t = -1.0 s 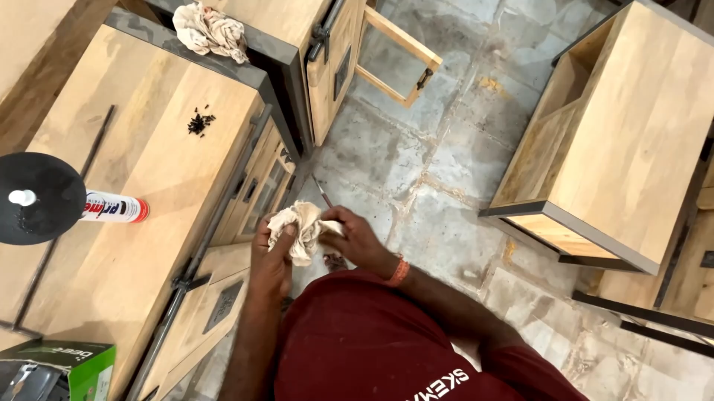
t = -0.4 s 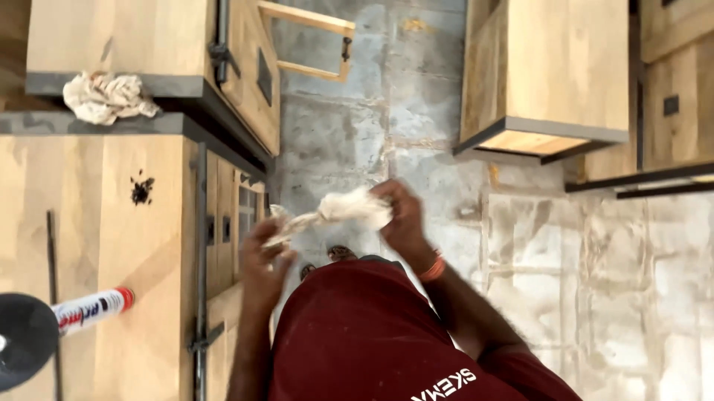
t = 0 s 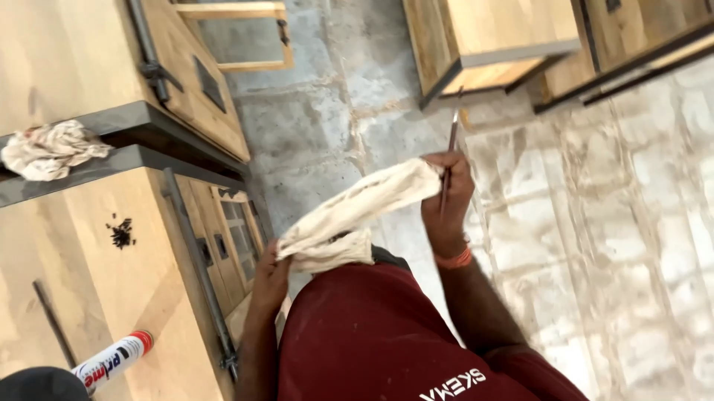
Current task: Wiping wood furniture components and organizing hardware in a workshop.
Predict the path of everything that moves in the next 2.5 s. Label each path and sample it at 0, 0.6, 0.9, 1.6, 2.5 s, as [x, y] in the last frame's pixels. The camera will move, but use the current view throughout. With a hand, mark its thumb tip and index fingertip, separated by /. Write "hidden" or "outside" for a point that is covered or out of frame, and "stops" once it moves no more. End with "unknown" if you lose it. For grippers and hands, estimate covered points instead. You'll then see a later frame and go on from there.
cream cloth rag: [351, 212] [291, 248] [314, 278] [413, 235] [421, 236]
thin red-handled paintbrush: [450, 156] [374, 231] [315, 235] hidden [443, 226]
left hand: [293, 251]/[298, 238] [314, 285]/[313, 249] [311, 304]/[313, 276] [198, 335]/[188, 334] [101, 353]/[61, 373]
right hand: [418, 172]/[419, 165] [339, 275]/[350, 239] [311, 296]/[303, 257] [410, 230]/[413, 221] [424, 236]/[430, 233]

